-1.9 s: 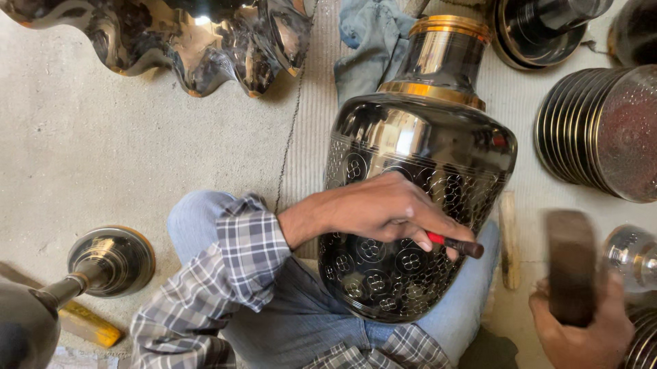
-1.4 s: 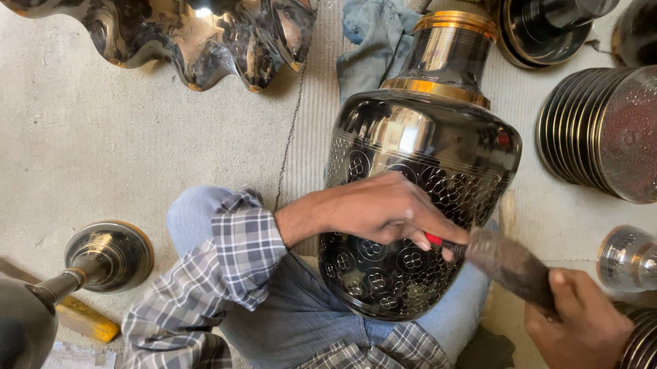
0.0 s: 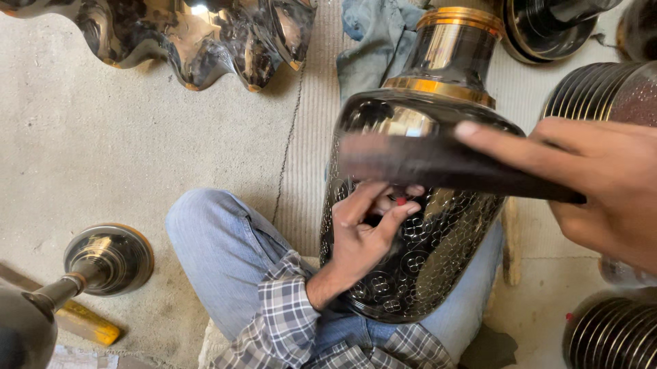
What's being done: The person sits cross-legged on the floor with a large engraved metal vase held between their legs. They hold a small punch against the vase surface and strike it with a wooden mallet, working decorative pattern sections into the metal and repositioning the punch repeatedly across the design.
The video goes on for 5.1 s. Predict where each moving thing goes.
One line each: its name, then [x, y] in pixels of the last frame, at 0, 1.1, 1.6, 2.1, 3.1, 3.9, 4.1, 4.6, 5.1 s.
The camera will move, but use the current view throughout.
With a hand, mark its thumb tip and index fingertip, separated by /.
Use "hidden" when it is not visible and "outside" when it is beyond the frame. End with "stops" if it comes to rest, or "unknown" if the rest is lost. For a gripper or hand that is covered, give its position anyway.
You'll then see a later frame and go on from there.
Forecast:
small metal punch with red band: [400, 198] [452, 234] [461, 243] [451, 228] [425, 192] [458, 249] [472, 226] [466, 247] [417, 186]
dark wooden mallet: [457, 166] [614, 254] [599, 329] [546, 256] [546, 166] [604, 313] [552, 267] [608, 330] [514, 214]
left hand: [411, 207]/[405, 183] [423, 222]/[467, 224] [437, 247]/[484, 242] [425, 220]/[471, 218] [428, 211]/[434, 173] [421, 239]/[466, 245] [452, 240]/[498, 222] [431, 231]/[481, 240] [428, 201]/[418, 166]
right hand: [549, 190]/[489, 130] [551, 285]/[568, 262] [546, 298]/[592, 285] [549, 277]/[581, 236] [578, 216]/[567, 148] [535, 298]/[548, 294] [525, 299]/[569, 277] [546, 285]/[572, 274] [558, 259]/[567, 215]

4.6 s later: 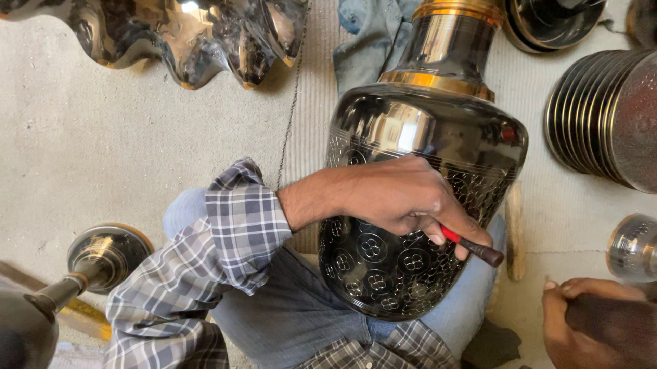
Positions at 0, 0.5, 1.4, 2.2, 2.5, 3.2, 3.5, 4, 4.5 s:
small metal punch with red band: [466, 244] [415, 183] [457, 208] [464, 237] [423, 180] [409, 189] [407, 198] [464, 221] [433, 183]
dark wooden mallet: [613, 326] [517, 209] [608, 213] [545, 259] [549, 230] [498, 175] [619, 124] [555, 245] [538, 244]
left hand: [431, 228]/[481, 237] [426, 198]/[415, 163] [442, 206]/[479, 194] [443, 232]/[482, 236] [424, 204]/[425, 161] [416, 202]/[411, 167] [420, 206]/[405, 178] [434, 217]/[476, 214] [432, 206]/[453, 166]
right hand: [549, 280]/[576, 269] [562, 255]/[571, 210] [570, 258]/[592, 217] [515, 288]/[560, 273] [555, 268]/[602, 235] [590, 218]/[544, 167] [593, 220]/[573, 165] [569, 288]/[597, 245] [562, 281]/[594, 243]

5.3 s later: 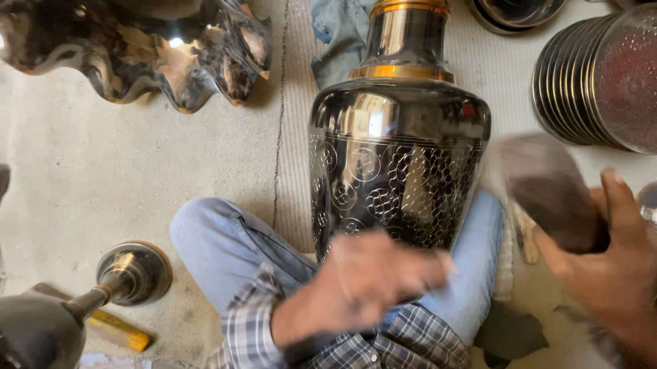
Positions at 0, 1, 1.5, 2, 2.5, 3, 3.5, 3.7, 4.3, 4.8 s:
small metal punch with red band: hidden [313, 261] [366, 181] [431, 173] [435, 182] [448, 216] [440, 235] [440, 239] [455, 219] [430, 133]
dark wooden mallet: [552, 192] [561, 306] [502, 255] [549, 284] [589, 311] [518, 265] [473, 262] [507, 297] [539, 289] [537, 271]
left hand: [398, 293]/[426, 269] [324, 266]/[318, 246] [374, 194]/[373, 162] [423, 191]/[455, 154] [424, 197]/[459, 170] [425, 217]/[475, 217] [420, 238]/[467, 248] [415, 239]/[460, 249] [429, 223]/[481, 222] [421, 154]/[448, 111]
right hand: [540, 227]/[591, 183] [466, 276]/[476, 279] [447, 282]/[466, 276] [474, 298]/[490, 298] [516, 285]/[526, 285] [471, 285]/[529, 275] [456, 287]/[490, 279] [460, 288]/[510, 287] [473, 292]/[511, 281] [472, 285]/[539, 272]

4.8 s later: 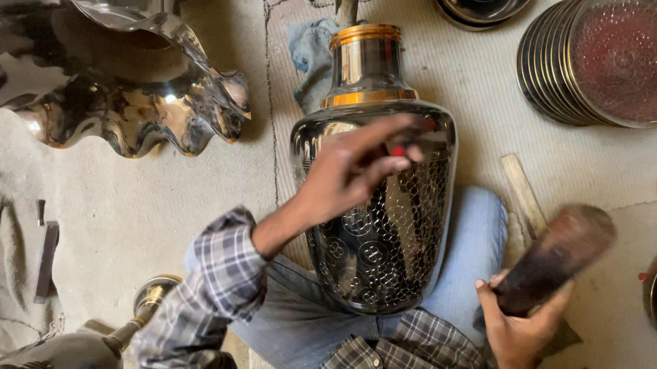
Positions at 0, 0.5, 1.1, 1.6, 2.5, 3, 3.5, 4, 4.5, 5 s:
small metal punch with red band: [401, 146] [374, 165] [398, 164] [408, 169] [421, 182] [430, 193] [434, 208] [280, 186] [313, 216] [340, 186]
dark wooden mallet: [549, 263] [539, 237] [570, 203] [562, 141] [487, 184] [517, 196] [582, 215] [539, 279] [512, 240] [516, 195]
left hand: [398, 166]/[414, 124] [384, 182]/[376, 145] [405, 179]/[402, 133] [409, 186]/[418, 143] [412, 195]/[442, 161] [394, 199]/[448, 181] [400, 204]/[446, 198] [291, 189]/[273, 164] [326, 222]/[306, 199] [359, 190]/[324, 172]
right hand: [484, 284]/[551, 265] [476, 273]/[503, 260] [503, 249]/[556, 213] [535, 212]/[551, 182] [528, 232]/[522, 171] [514, 249]/[554, 199] [510, 250]/[547, 229] [471, 267]/[485, 266] [468, 272]/[493, 262] [494, 253]/[522, 202]

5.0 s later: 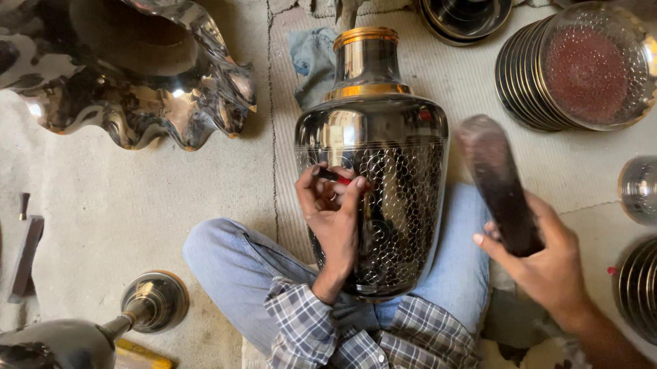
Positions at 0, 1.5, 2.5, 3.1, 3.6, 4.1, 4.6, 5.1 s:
small metal punch with red band: [339, 178] [380, 177] [374, 180] [368, 180] [394, 181] [429, 205] [431, 209] [378, 180]
dark wooden mallet: [500, 187] [433, 155] [423, 132] [431, 142] [460, 160] [554, 217] [493, 235] [515, 158]
left hand: [357, 182]/[324, 165] [390, 182]/[377, 155] [383, 187]/[373, 164] [384, 188]/[365, 166] [398, 192]/[401, 161] [413, 213]/[445, 197] [405, 203]/[446, 197] [388, 191]/[376, 159]
right hand: [482, 241]/[506, 192] [519, 173]/[445, 142] [499, 171]/[448, 121] [502, 173]/[447, 122] [523, 209]/[504, 143] [501, 253]/[551, 219] [495, 255]/[522, 229] [522, 202]/[555, 157]

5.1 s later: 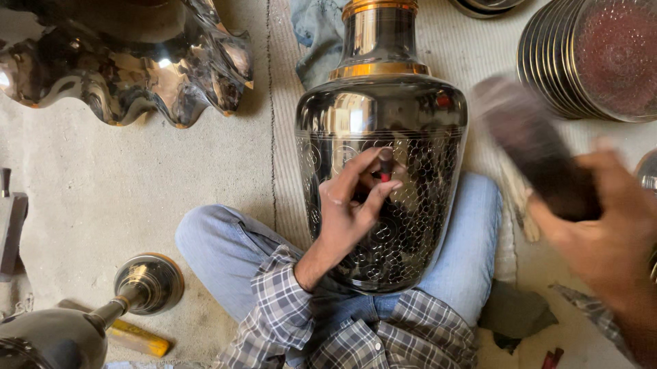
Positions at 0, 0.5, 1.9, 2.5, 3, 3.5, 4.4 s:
small metal punch with red band: [385, 169] [399, 175] [382, 171] [297, 205] [287, 263] [308, 250] [376, 164]
dark wooden mallet: [536, 151] [482, 169] [509, 153] [614, 309] [564, 348] outside [560, 165]
left hand: [396, 182]/[384, 147] [405, 186]/[407, 148] [391, 183]/[388, 150] [314, 211]/[292, 190] [303, 267]/[282, 249] [321, 254]/[306, 233] [393, 177]/[372, 141]
right hand: [537, 197]/[582, 153] [527, 211]/[513, 140] [583, 187]/[538, 167] [552, 309]/[554, 283] outside outside [516, 219]/[548, 175]

